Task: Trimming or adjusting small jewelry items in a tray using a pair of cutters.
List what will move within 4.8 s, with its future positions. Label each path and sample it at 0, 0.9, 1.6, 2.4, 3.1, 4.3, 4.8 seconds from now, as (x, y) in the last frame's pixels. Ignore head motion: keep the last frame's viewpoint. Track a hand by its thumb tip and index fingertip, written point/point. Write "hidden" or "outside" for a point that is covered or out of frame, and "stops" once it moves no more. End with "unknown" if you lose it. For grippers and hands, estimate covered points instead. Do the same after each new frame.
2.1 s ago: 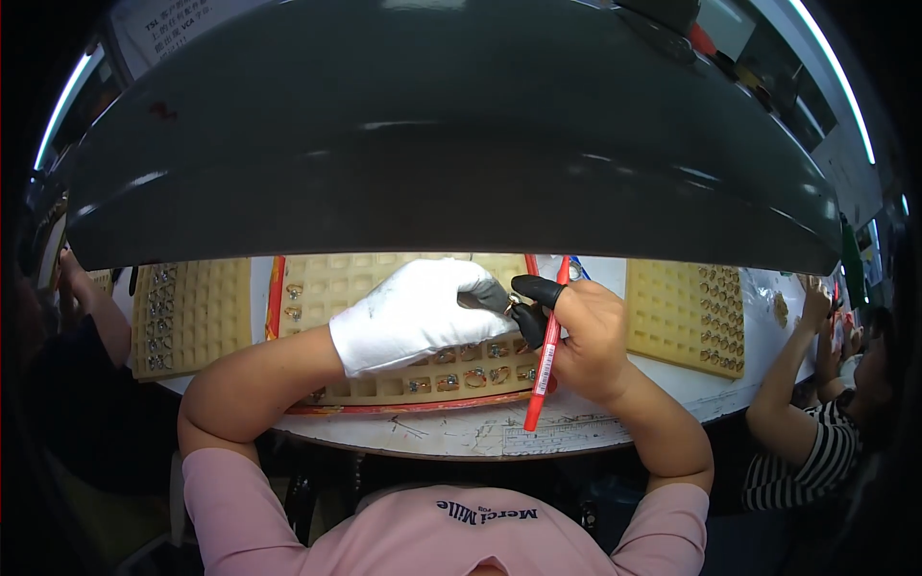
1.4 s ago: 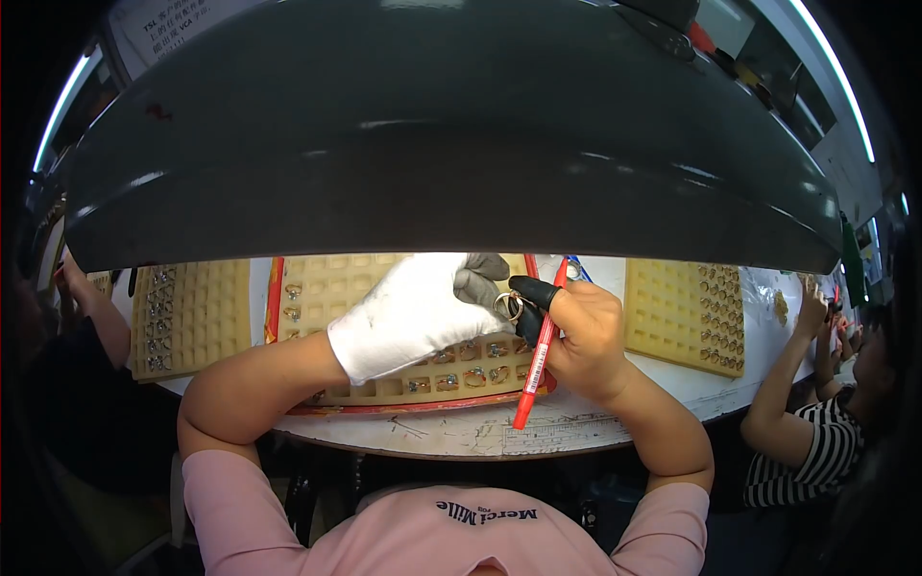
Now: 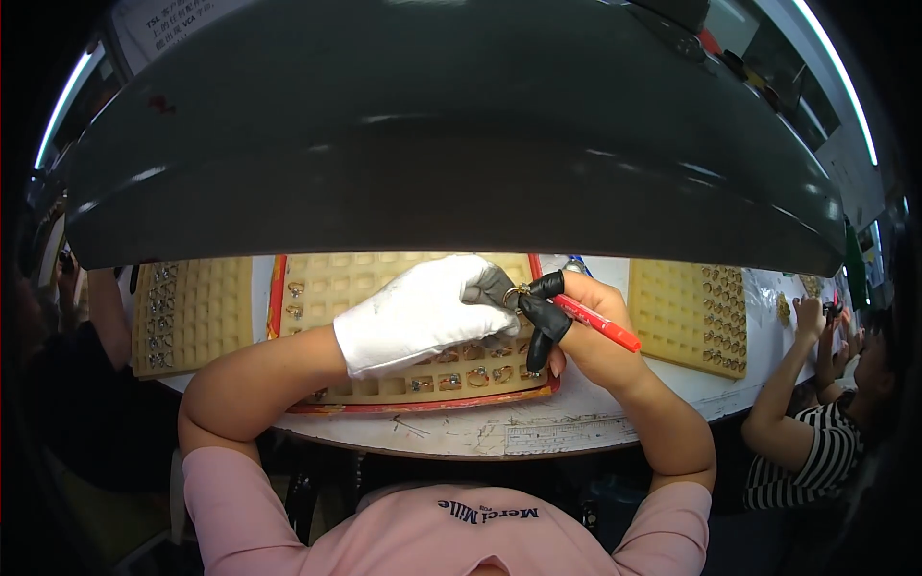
red marker pen: (591, 320) (547, 340) (589, 321) (536, 346) (582, 326) (576, 341) (563, 353)
left hand: (511, 316)/(507, 314) (502, 328)/(497, 306) (510, 318)/(508, 310) (501, 328)/(492, 324) (503, 326)/(502, 316) (494, 303)/(508, 297) (504, 310)/(507, 307)
right hand: (533, 311)/(526, 310) (540, 318)/(534, 291) (533, 314)/(511, 312) (535, 333)/(542, 331) (528, 319)/(505, 299) (532, 317)/(530, 307) (526, 324)/(541, 324)

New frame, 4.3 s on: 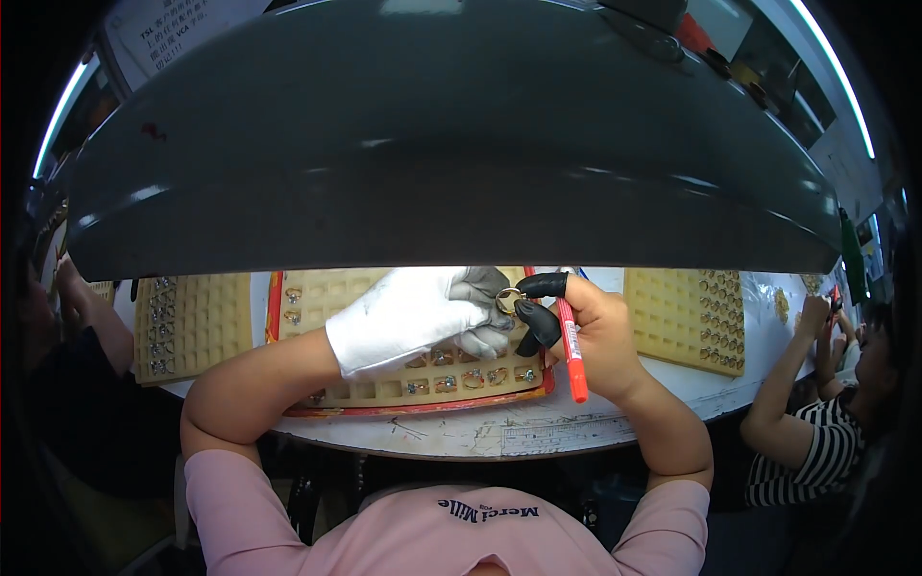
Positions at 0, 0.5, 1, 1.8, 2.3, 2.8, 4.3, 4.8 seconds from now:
red marker pen: (571, 343) (558, 355) (560, 349) (594, 318) (594, 324) (594, 328) (578, 355) (594, 320)
left hand: (487, 307)/(502, 300) (498, 313)/(501, 310) (494, 289)/(509, 303) (498, 312)/(504, 299) (497, 307)/(501, 297) (493, 309)/(502, 300) (509, 314)/(501, 333) (500, 318)/(501, 319)
right hand: (526, 319)/(524, 309) (520, 327)/(535, 327) (529, 315)/(537, 301) (535, 306)/(526, 310) (533, 312)/(524, 309) (529, 315)/(522, 308) (520, 342)/(509, 327) (532, 318)/(524, 309)

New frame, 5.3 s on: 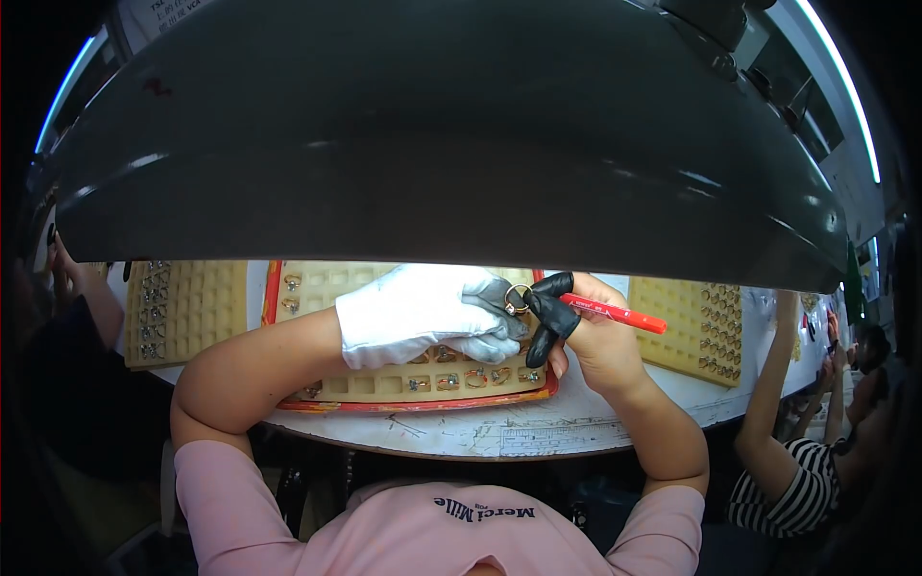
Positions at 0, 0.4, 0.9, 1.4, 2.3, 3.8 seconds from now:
red marker pen: (608, 312) (606, 319) (526, 337) (503, 342) (501, 338) (593, 332)
gold ring with stone: (517, 300) (514, 300) (486, 295) hidden hidden (518, 292)
left hand: (507, 329)/(512, 320) (510, 313)/(510, 322) (484, 305)/(490, 300) (471, 296)/(460, 302) (471, 297)/(477, 289) (510, 310)/(507, 306)
right hand: (537, 310)/(533, 303) (540, 313)/(531, 308) (506, 316)/(511, 306) (489, 340)/(504, 333) (495, 315)/(513, 312) (533, 308)/(524, 311)

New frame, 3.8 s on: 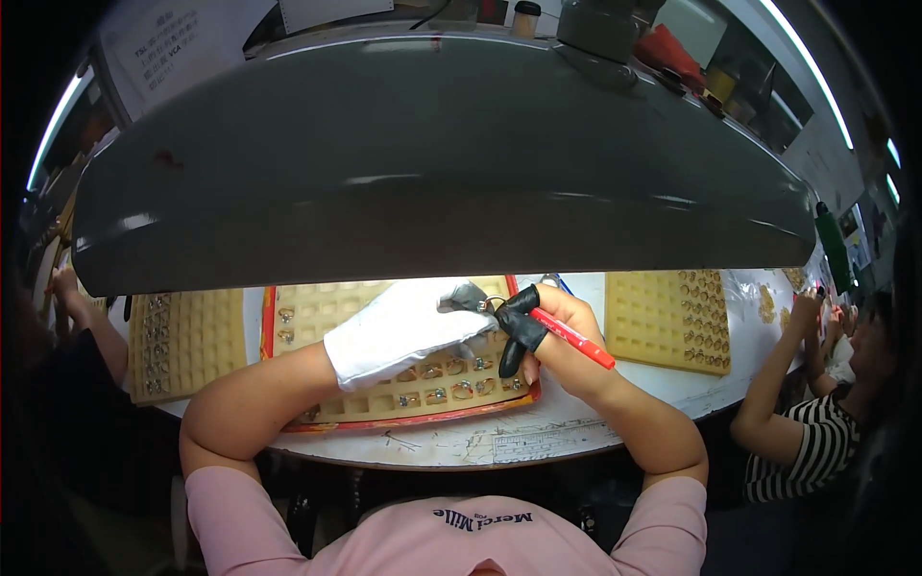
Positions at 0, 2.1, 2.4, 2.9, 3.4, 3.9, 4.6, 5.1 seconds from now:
red marker pen: (569, 336) (583, 331) (584, 330) (579, 339) (559, 357) (571, 344) (568, 342) (587, 312)
right hand: (509, 320)/(502, 323) (511, 321)/(504, 322) (510, 318)/(503, 318) (511, 318)/(502, 320) (520, 340)/(502, 311) (511, 321)/(505, 306) (507, 331)/(499, 327) (518, 312)/(510, 311)

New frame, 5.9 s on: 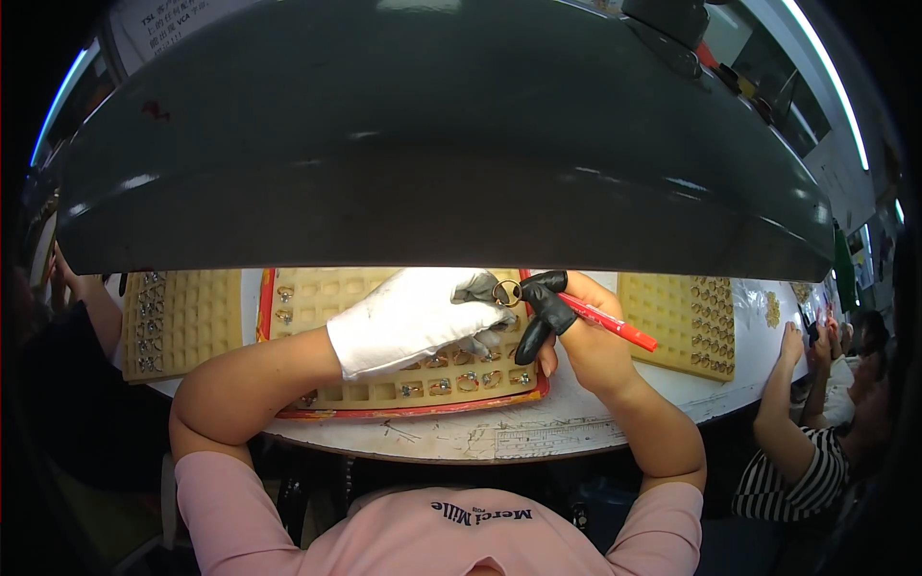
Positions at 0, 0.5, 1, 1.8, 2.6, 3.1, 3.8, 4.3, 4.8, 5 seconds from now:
red marker pen: (601, 320) (599, 319) (594, 327) (569, 356) (558, 353) (570, 359) (569, 352) (562, 352) (545, 367) (530, 373)
gold ring with stone: (507, 294) (507, 295) (508, 301) (513, 301) (517, 302) (514, 308) (520, 302) (515, 299) (505, 316) (496, 325)
left hand: (504, 312)/(499, 300) (512, 312)/(503, 311) (502, 320)/(494, 318) (487, 320)/(489, 309) (475, 309)/(487, 298) (478, 310)/(489, 295) (483, 304)/(491, 295) (482, 306)/(491, 290) (494, 319)/(489, 322) (474, 321)/(478, 312)
right hand: (536, 296)/(522, 298) (535, 290)/(518, 291) (530, 307)/(519, 297) (531, 323)/(539, 307) (525, 326)/(528, 299) (518, 328)/(530, 302) (523, 319)/(531, 293) (519, 318)/(531, 291) (515, 337)/(523, 320) (511, 346)/(526, 336)

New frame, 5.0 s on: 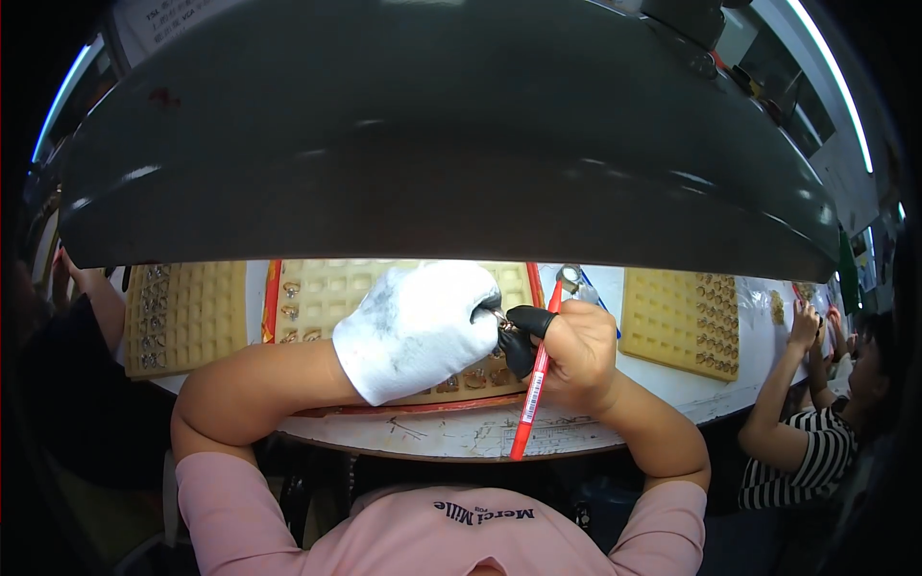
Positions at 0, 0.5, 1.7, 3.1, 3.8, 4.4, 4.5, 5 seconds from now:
red marker pen: (537, 372) (567, 360) (563, 353) (695, 278) (674, 255) (562, 303) (563, 311) (570, 356)
gold ring with stone: (504, 323) (523, 305) (527, 300) hidden hidden hidden hidden hidden
gold ring with stone: (291, 288) (291, 288) (291, 288) hidden (284, 280) (412, 278) (468, 291) (509, 301)
left hand: (483, 319)/(486, 309) (488, 307)/(498, 295) (493, 317)/(498, 295) (478, 265)/(476, 245) (272, 281)/(288, 267) (392, 279)/(387, 268) (443, 295)/(440, 279) (482, 314)/(486, 300)
right hand: (518, 344)/(533, 334) (527, 324)/(541, 296) (528, 319)/(543, 303) (704, 280)/(708, 275) (680, 252)/(682, 244) (548, 283)/(559, 281) (538, 293)/(557, 293) (531, 326)/(542, 319)

